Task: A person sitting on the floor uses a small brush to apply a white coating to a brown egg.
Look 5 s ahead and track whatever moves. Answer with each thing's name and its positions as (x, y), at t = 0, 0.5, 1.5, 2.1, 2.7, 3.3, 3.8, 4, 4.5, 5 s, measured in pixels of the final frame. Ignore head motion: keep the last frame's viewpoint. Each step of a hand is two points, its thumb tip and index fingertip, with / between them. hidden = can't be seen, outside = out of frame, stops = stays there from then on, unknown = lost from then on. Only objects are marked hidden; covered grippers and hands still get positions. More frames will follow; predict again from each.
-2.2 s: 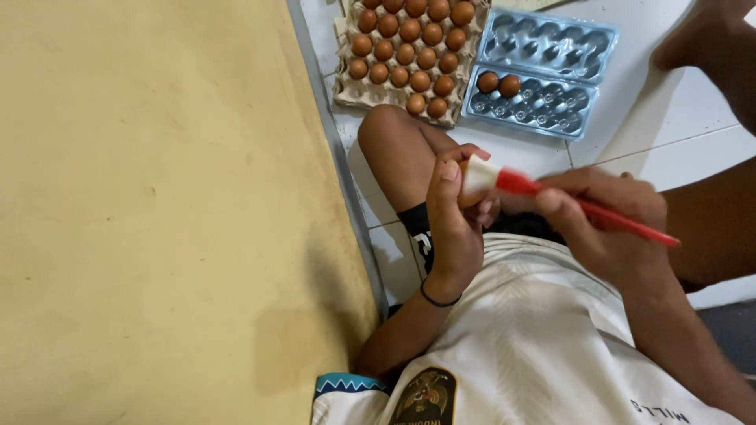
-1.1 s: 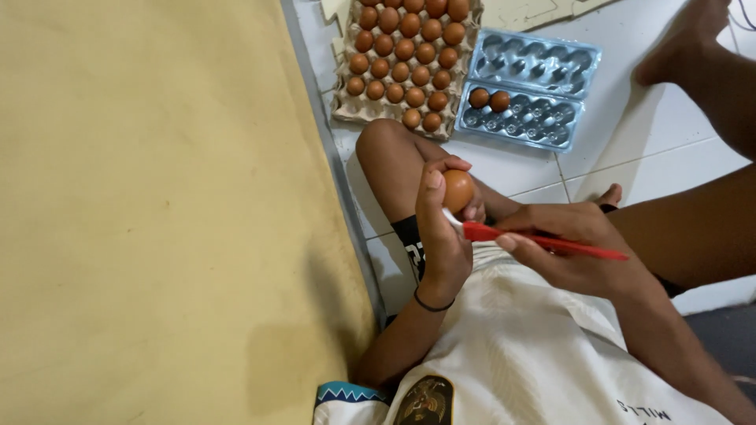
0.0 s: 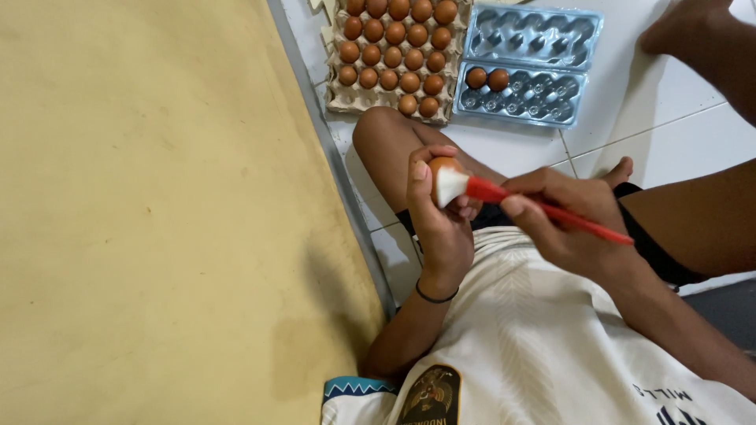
brown egg: (445, 177) (450, 181) (462, 178) (460, 170) (454, 177) (443, 177) (447, 174) (444, 178) (445, 172) (447, 171)
red brush with white bristles: (532, 208) (550, 198) (581, 186) (551, 211) (560, 198) (540, 225) (538, 219) (546, 214) (554, 205) (553, 196)
left hand: (416, 167)/(450, 153) (426, 168)/(458, 154) (434, 169)/(468, 148) (430, 165)/(464, 142) (428, 166)/(462, 147) (418, 167)/(453, 151) (422, 164)/(458, 150) (417, 167)/(452, 151) (417, 162)/(451, 145) (425, 162)/(453, 145)
right hand: (504, 219)/(497, 206) (519, 204)/(516, 194) (547, 194)/(545, 184) (522, 212)/(521, 201) (530, 194)/(529, 192) (514, 220)/(511, 213) (512, 216)/(510, 206) (520, 208)/(519, 197) (525, 204)/(522, 191) (524, 192)/(523, 185)

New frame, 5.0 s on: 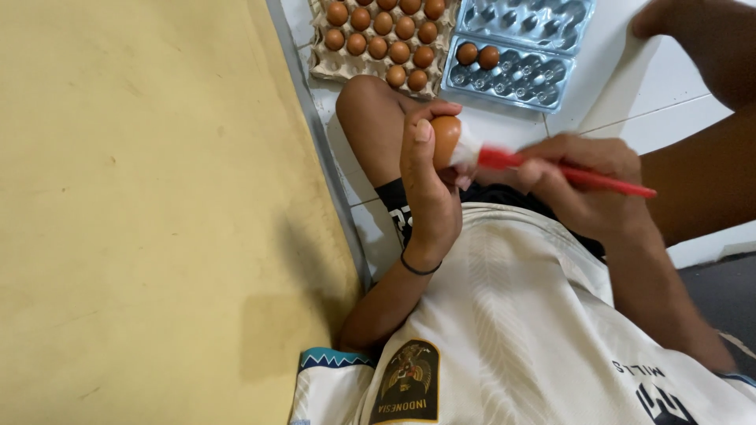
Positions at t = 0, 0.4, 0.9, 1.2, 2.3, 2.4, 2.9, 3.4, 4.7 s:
red brush with white bristles: (553, 171) (550, 167) (544, 182) (555, 162) (539, 185) (557, 156) (554, 163) (551, 169) (542, 177)
right hand: (523, 166)/(521, 160) (517, 170)/(516, 159) (513, 180)/(513, 170) (521, 165)/(523, 158) (511, 182)/(507, 171) (528, 160)/(525, 154) (520, 166)/(519, 158) (523, 162)/(522, 156) (515, 174)/(514, 163)

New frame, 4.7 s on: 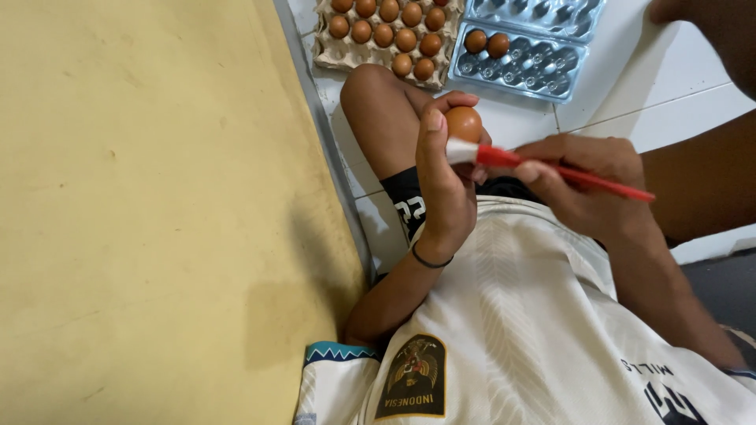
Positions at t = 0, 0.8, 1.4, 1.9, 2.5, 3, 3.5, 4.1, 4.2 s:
red brush with white bristles: (550, 171) (552, 162) (545, 172) (557, 170) (560, 163) (548, 185) (549, 180) (562, 160) (560, 169)
right hand: (522, 168)/(521, 156) (520, 158)/(521, 148) (517, 172)/(508, 147) (525, 168)/(515, 139) (529, 166)/(520, 136) (518, 195)/(511, 175) (520, 179)/(513, 158) (529, 169)/(525, 148) (528, 175)/(523, 160)

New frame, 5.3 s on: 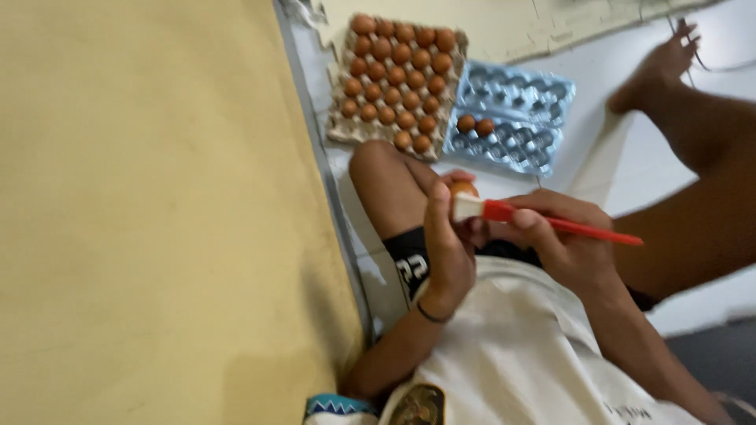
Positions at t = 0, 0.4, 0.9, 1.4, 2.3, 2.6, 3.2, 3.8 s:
brown egg: (463, 198) (454, 196) (458, 187) (450, 184) (426, 163) (414, 149) (439, 164) (441, 164)
red brush with white bristles: (547, 223) (547, 213) (524, 224) (532, 197) (502, 158) (490, 160) (527, 161) (520, 173)
left hand: (435, 185)/(468, 176) (430, 184)/(464, 175) (434, 174)/(465, 167) (425, 168)/(455, 159) (400, 154)/(429, 140) (389, 137)/(412, 126) (414, 152)/(443, 140) (412, 155)/(445, 143)
right hand: (509, 215)/(497, 215) (515, 213)/(507, 208) (495, 220)/(485, 225) (501, 196)/(486, 194) (470, 168)/(464, 171) (457, 176)/(447, 172) (498, 184)/(493, 175) (486, 182)/(480, 168)

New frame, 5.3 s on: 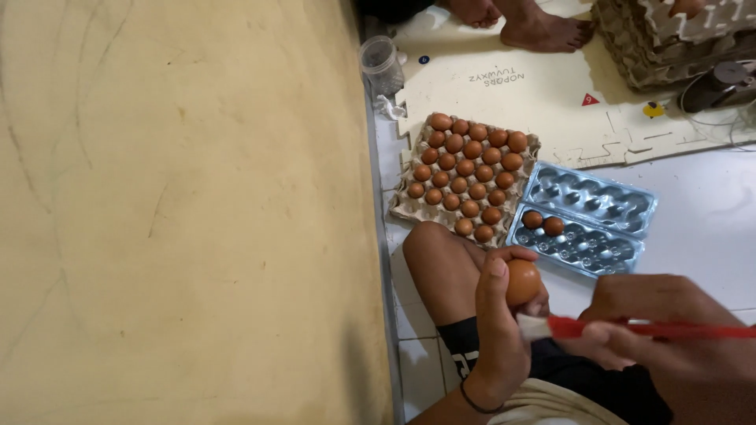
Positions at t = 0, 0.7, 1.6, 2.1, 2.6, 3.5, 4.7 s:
brown egg: (520, 282) (522, 286) (520, 287) (516, 285) (523, 297) (518, 283) (525, 294)
red brush with white bristles: (638, 331) (631, 323) (634, 308) (634, 304) (641, 337) (630, 341) (639, 341)
left hand: (495, 265)/(533, 258) (495, 266)/(531, 261) (495, 273)/(526, 265) (491, 270)/(525, 265) (503, 276)/(533, 274) (508, 287)/(512, 254) (499, 285)/(532, 275)
right hand: (595, 319)/(600, 347) (578, 318)/(583, 335) (596, 319)/(587, 341) (595, 318)/(590, 334) (606, 329)/(610, 340) (581, 337)/(598, 351) (605, 330)/(611, 337)

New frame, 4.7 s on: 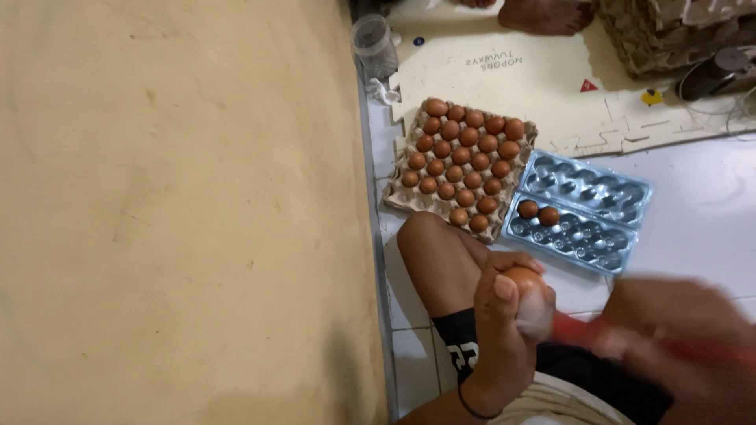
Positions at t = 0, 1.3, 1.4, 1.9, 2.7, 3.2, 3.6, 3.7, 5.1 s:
brown egg: (523, 292) (523, 298) (530, 291) (528, 305) (520, 292) (528, 295) (508, 288) (505, 288) (566, 264)
red brush with white bristles: (638, 342) (652, 360) (652, 338) (652, 331) (640, 347) (642, 327) (631, 321) (632, 327) (703, 294)
left hand: (497, 282)/(531, 272) (496, 270)/(532, 273) (501, 268)/(538, 270) (500, 272)/(539, 281) (491, 263)/(529, 267) (497, 268)/(538, 268) (480, 263)/(514, 264) (478, 265)/(515, 268) (537, 239)/(576, 242)
right hand: (604, 330)/(609, 338) (591, 357)/(565, 338) (602, 358)/(575, 340) (600, 346)/(570, 325) (594, 343)/(561, 327) (595, 333)/(568, 314) (575, 316)/(551, 295) (576, 326)/(552, 307) (653, 310)/(652, 307)

